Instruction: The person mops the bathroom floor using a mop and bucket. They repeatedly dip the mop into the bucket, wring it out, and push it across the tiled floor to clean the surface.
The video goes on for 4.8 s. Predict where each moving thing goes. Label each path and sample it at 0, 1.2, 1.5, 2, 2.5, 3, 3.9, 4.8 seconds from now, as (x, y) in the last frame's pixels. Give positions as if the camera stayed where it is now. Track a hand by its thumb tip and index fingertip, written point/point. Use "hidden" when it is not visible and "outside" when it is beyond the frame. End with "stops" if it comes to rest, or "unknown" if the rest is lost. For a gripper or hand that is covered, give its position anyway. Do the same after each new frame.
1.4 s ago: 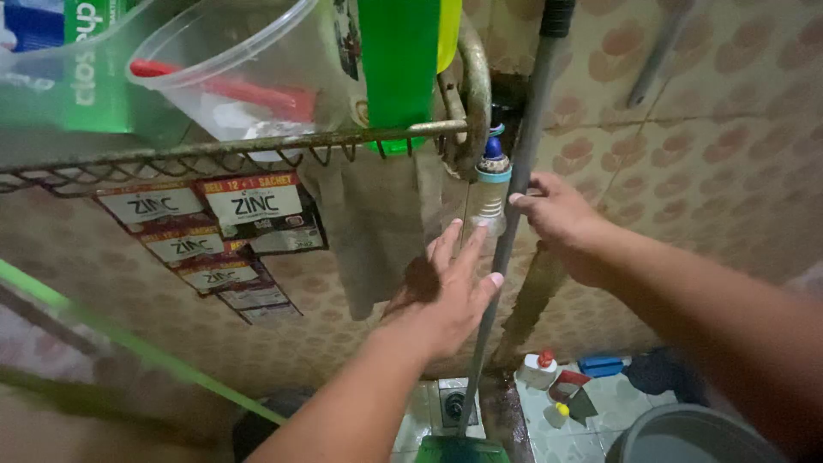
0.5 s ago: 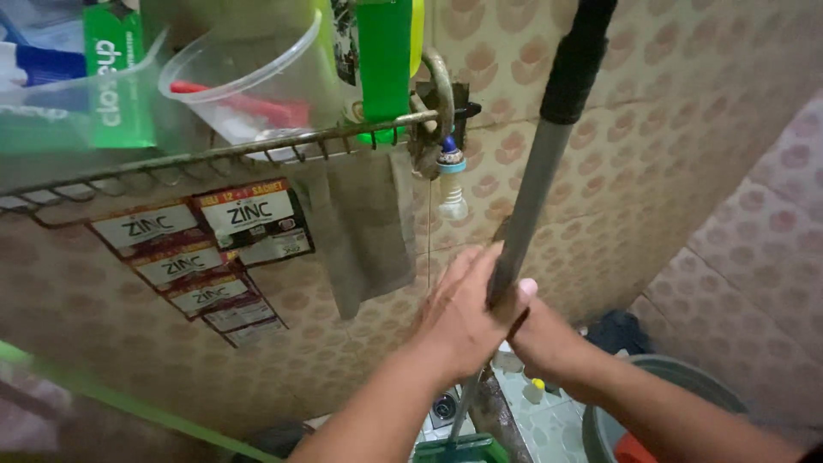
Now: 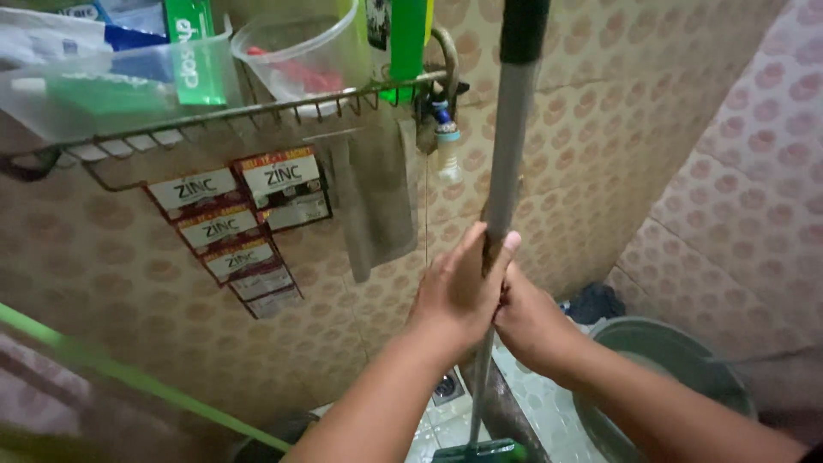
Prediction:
gray-handled floor brush with green head: (492, 264) (611, 399) outside outside outside outside outside outside
left hand: (516, 236)/(494, 249) (632, 339)/(591, 336) (661, 422)/(625, 386) outside/(714, 437) outside outside outside outside
right hand: (478, 297)/(474, 264) (590, 426)/(590, 388) outside/(606, 447) outside outside outside outside outside

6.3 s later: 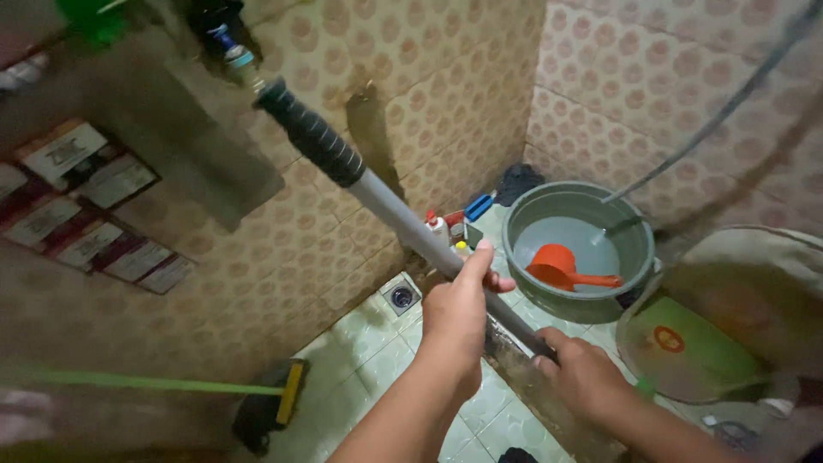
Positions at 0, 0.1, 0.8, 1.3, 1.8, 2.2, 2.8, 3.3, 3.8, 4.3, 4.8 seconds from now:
gray-handled floor brush with green head: (512, 322) (501, 314) (445, 287) (489, 310) (365, 258) (387, 289) (388, 285) (298, 207) (403, 257) (376, 208) (368, 209)
left hand: (483, 247)/(496, 279) (473, 237)/(488, 271) (381, 194)/(390, 236) (466, 235)/(468, 270) (318, 172)/(333, 206) (331, 213)/(347, 242) (335, 210)/(345, 232) (218, 105)/(224, 146) (359, 174)/(365, 198) (343, 120)/(342, 154) (306, 122)/(296, 148)
right hand: (537, 362)/(539, 341) (523, 350)/(526, 330) (483, 327)/(483, 302) (514, 347)/(518, 328) (396, 285)/(401, 275) (432, 327)/(435, 302) (427, 314)/(433, 302) (342, 244)/(349, 230) (439, 295)/(444, 284) (404, 241)/(399, 226) (403, 252)/(408, 239)

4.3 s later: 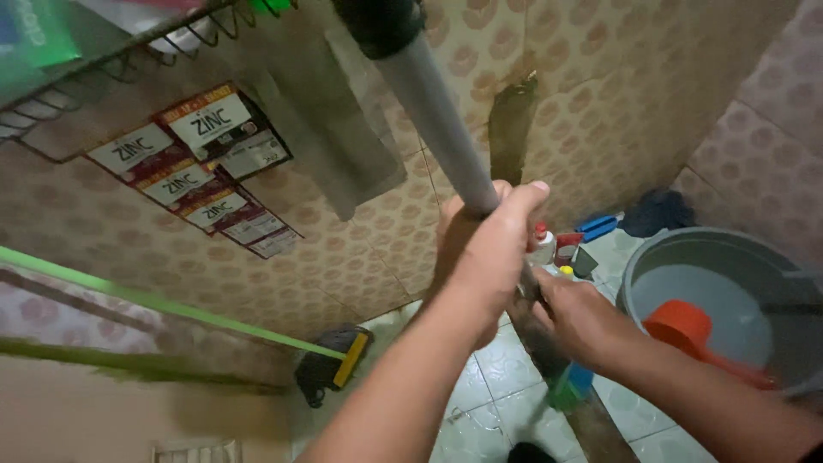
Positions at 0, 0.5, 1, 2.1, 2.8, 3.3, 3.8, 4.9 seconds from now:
gray-handled floor brush with green head: (525, 278) (519, 285) (628, 383) (658, 460) (581, 389) outside outside outside
left hand: (537, 187)/(523, 231) (487, 177)/(468, 209) (641, 307)/(622, 338) (693, 401)/(651, 434) (620, 327)/(578, 363) (630, 440)/(584, 454) outside outside
right hand: (534, 307)/(531, 285) (536, 331)/(543, 311) (641, 436)/(636, 389) outside (587, 410)/(594, 389) outside outside outside

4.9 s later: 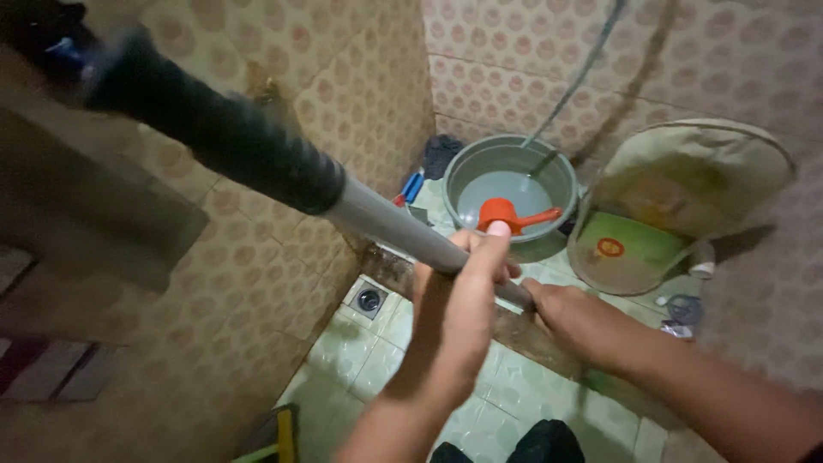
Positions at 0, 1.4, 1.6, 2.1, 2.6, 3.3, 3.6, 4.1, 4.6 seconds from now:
gray-handled floor brush with green head: (512, 293) (438, 269) (367, 267) (400, 275) (400, 282) (278, 319) (346, 281) (300, 283) (322, 200)
left hand: (498, 228)/(498, 274) (418, 199)/(417, 257) (313, 181)/(315, 246) (331, 196)/(331, 244) (362, 209)/(358, 268) (232, 191)/(226, 242) (335, 242)/(326, 272) (288, 167)/(282, 165) (301, 198)/(291, 178)
right hand: (538, 314)/(528, 293) (456, 279)/(451, 284) (405, 269)/(406, 271) (448, 303)/(444, 270) (425, 294)/(413, 279) (309, 357)/(319, 336) (347, 330)/(353, 318) (325, 300)/(328, 279) (324, 278)/(321, 270)

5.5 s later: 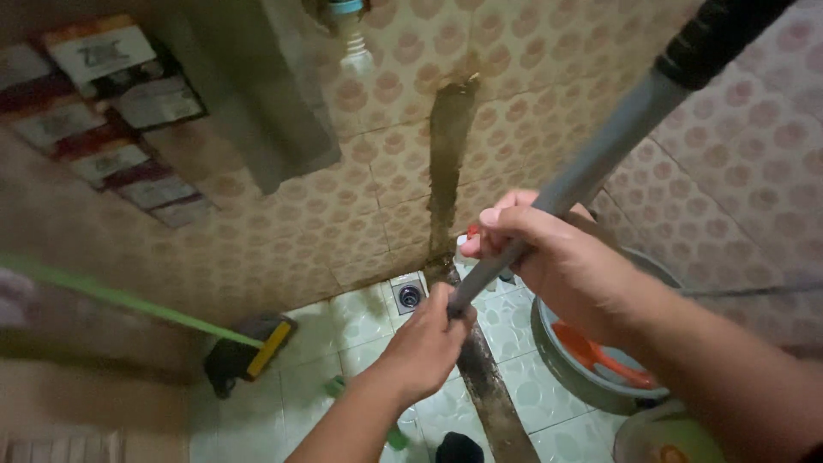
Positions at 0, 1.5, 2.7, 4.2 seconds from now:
gray-handled floor brush with green head: (476, 280) (305, 443) outside outside
left hand: (470, 315)/(456, 309) outside outside outside/(352, 450)
right hand: (494, 213)/(499, 229) (268, 376)/(299, 403) outside (331, 423)/(363, 428)

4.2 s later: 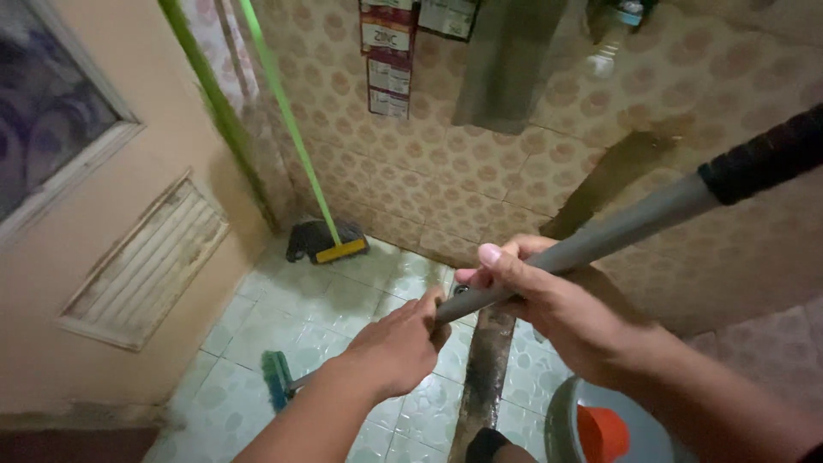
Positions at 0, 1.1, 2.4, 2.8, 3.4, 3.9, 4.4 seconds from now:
gray-handled floor brush with green head: (460, 305) (455, 316) (457, 292) (375, 279) (424, 299) (416, 272) (376, 237)
left hand: (443, 325)/(437, 307) (436, 338)/(430, 328) (437, 311)/(437, 298) (356, 300)/(359, 289) (407, 319)/(407, 307) (397, 298)/(404, 278) (359, 261)/(362, 252)
right hand: (493, 250)/(499, 274) (491, 287)/(468, 285) (492, 269)/(476, 272) (391, 247)/(386, 252) (443, 274)/(433, 277) (449, 232)/(437, 233) (389, 204)/(385, 209)

